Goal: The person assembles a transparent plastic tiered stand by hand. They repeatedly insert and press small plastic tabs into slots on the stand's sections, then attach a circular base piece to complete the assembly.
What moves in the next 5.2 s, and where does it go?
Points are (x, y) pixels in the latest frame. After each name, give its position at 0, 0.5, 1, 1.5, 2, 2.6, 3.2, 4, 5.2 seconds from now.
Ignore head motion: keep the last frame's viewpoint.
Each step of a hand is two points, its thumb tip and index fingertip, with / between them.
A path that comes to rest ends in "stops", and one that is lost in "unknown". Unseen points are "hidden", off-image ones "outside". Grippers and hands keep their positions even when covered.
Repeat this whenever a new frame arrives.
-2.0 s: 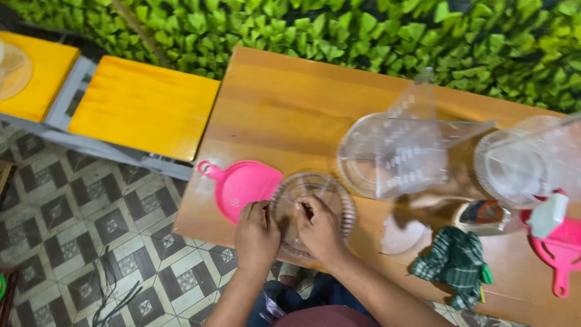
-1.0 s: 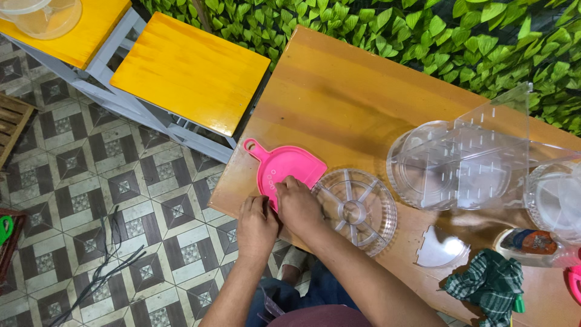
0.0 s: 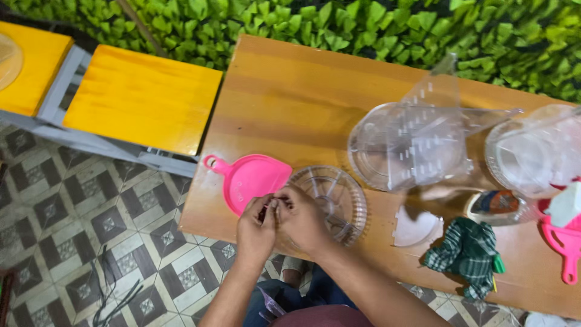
clear plastic stand with crossed upright panels: (410, 143) (410, 143) (410, 143) (413, 133) (415, 133) (419, 133) (418, 132) (415, 131) (426, 133)
tiny clear ring fastener: (275, 200) (366, 193) (402, 159) (414, 145) hidden hidden hidden hidden hidden
left hand: (272, 205)/(273, 197) (363, 197)/(364, 194) (405, 162)/(400, 162) (416, 145)/(411, 144) (414, 147)/(415, 142) (416, 154)/(415, 151) (415, 151)/(412, 150) (379, 154)/(377, 149) (406, 180)/(402, 173)
right hand: (278, 201)/(278, 194) (370, 196)/(373, 193) (436, 183)/(427, 187) (434, 165)/(426, 176) (433, 166)/(425, 176) (435, 166)/(426, 176) (434, 165)/(424, 174) (427, 183)/(418, 182) (420, 239)/(450, 201)

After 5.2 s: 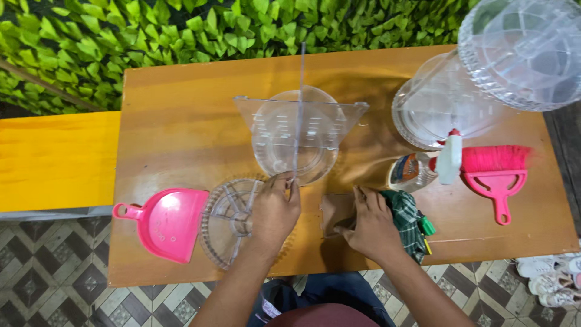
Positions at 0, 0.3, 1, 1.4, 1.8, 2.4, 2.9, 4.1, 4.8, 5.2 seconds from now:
clear quarter-circle plastic shelf: (340, 214) (340, 214) (348, 190) (336, 175) (332, 158) (327, 154) (327, 154) (326, 145) (329, 153) (329, 153)
left hand: (295, 182)/(290, 175) (295, 181)/(291, 176) (313, 200)/(312, 196) (318, 188)/(319, 187) (305, 186)/(307, 183) (297, 182)/(291, 170) (297, 184)/(293, 173) (304, 188)/(298, 168) (223, 220)/(221, 208) (164, 252)/(162, 245)
right hand: (337, 231)/(356, 184) (338, 230)/(353, 188) (363, 182)/(362, 166) (349, 162)/(350, 156) (341, 162)/(336, 164) (333, 156)/(329, 158) (331, 154)/(327, 158) (329, 149)/(326, 143) (282, 206)/(280, 210) (190, 240)/(190, 235)

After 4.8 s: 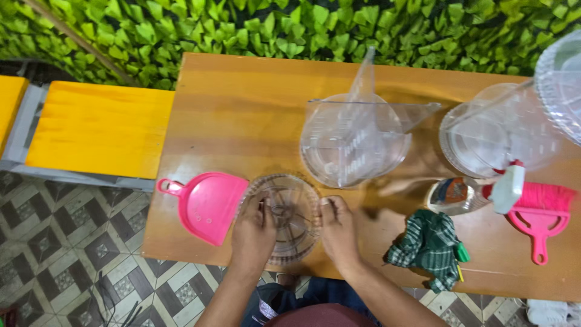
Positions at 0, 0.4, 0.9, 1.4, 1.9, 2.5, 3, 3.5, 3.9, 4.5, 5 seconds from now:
clear plastic stand with crossed upright panels: (354, 136) (354, 136) (354, 136) (354, 136) (354, 136) (354, 136) (364, 130) (359, 127) stops
clear quarter-circle plastic shelf: (379, 156) (379, 156) (379, 156) (379, 156) (379, 156) (379, 156) (390, 152) (385, 148) (386, 145) stops
tiny clear ring fastener: hidden hidden hidden hidden (225, 204) (309, 183) (344, 160) (353, 150) hidden hidden hidden
left hand: (268, 203)/(267, 193) (203, 225)/(201, 219) (196, 234)/(193, 226) (200, 230)/(198, 226) (224, 210)/(223, 203) (305, 187)/(305, 184) (344, 165)/(339, 158) (352, 157)/(352, 149) (343, 167)/(352, 150) (350, 159)/(349, 153) (352, 165)/(353, 158)
right hand: (321, 202)/(316, 205) (229, 219)/(230, 214) (212, 231)/(214, 226) (214, 229)/(216, 223) (230, 203)/(230, 201) (314, 186)/(312, 183) (396, 161)/(391, 170) (384, 155)/(378, 164) (384, 153)/(377, 164) (386, 151)/(378, 162) (382, 150)/(375, 158)

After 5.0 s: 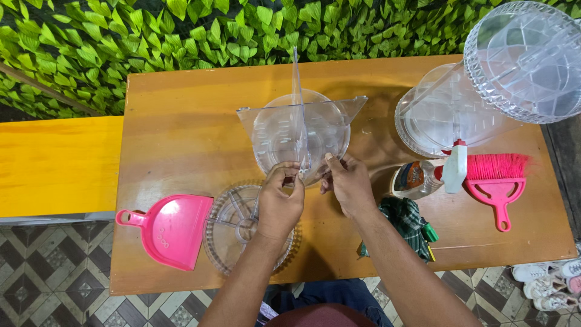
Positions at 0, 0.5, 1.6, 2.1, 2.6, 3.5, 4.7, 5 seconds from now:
left hand: (298, 177)/(298, 170) (296, 169)/(295, 162) (291, 168)/(293, 158) (291, 168)/(296, 159) (295, 182)/(296, 166) (315, 195)/(301, 169) (241, 211)/(242, 204) (217, 240)/(204, 224)
right hand: (328, 155)/(323, 164) (327, 154)/(322, 165) (329, 155)/(323, 164) (327, 156)/(321, 165) (327, 156)/(320, 165) (327, 159)/(320, 169) (319, 190)/(308, 193) (303, 218)/(304, 203)

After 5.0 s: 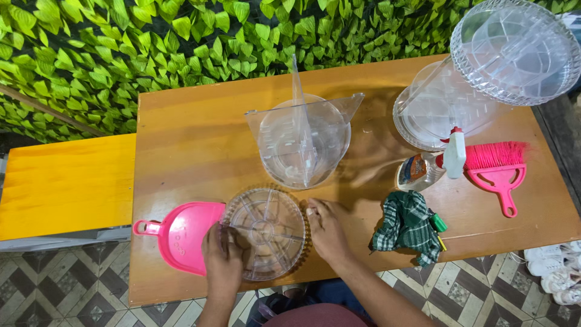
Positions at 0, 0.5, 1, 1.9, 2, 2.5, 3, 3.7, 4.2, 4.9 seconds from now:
round clear plastic tray with ribbed rim: (263, 233) (263, 234) (264, 245) (307, 144) (307, 131) (310, 99) stops
left hand: (230, 238)/(217, 223) (231, 253)/(216, 225) (222, 272)/(212, 237) (237, 173)/(224, 124) (236, 162)/(225, 111) (253, 127)/(242, 93) (259, 142)/(247, 109) (258, 137)/(247, 109) (246, 123)/(254, 111) (242, 114)/(248, 107)
right hand: (310, 212)/(310, 199) (301, 229)/(301, 210) (308, 239)/(306, 217) (389, 125)/(370, 105) (384, 112)/(369, 97) (374, 72)/(358, 63) (365, 75)/(353, 63) (360, 72)/(351, 55) (360, 75)/(350, 61) (361, 65)/(346, 49)

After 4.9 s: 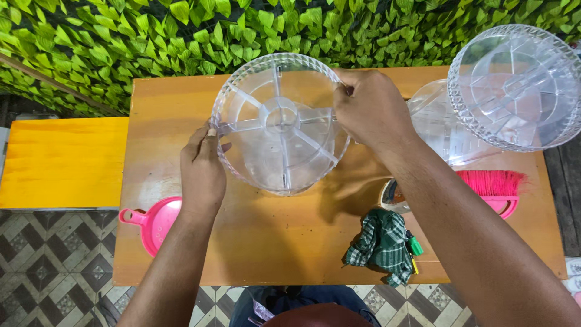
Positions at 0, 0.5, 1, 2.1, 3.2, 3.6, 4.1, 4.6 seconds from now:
clear plastic stand with crossed upright panels: (284, 149) (284, 149) (284, 149) (283, 148) (293, 154) (291, 153) (294, 151) (293, 159)
round clear plastic tray with ribbed rim: (281, 121) (282, 120) (278, 121) (275, 122) (292, 137) (291, 137) (291, 134) (289, 144)
left hand: (209, 130)/(221, 118) (208, 164)/(225, 156) (289, 199)/(278, 174) (254, 191)/(271, 188) (230, 165)/(254, 185) (229, 164)/(250, 185) (219, 166)/(245, 184) (196, 210)/(194, 207)
right hand: (340, 88)/(328, 68) (343, 81)/(339, 105) (356, 130)/(343, 119) (343, 116)/(337, 90) (347, 179)/(359, 155) (355, 124)/(359, 99) (354, 122)/(360, 91) (239, 191)/(236, 159)

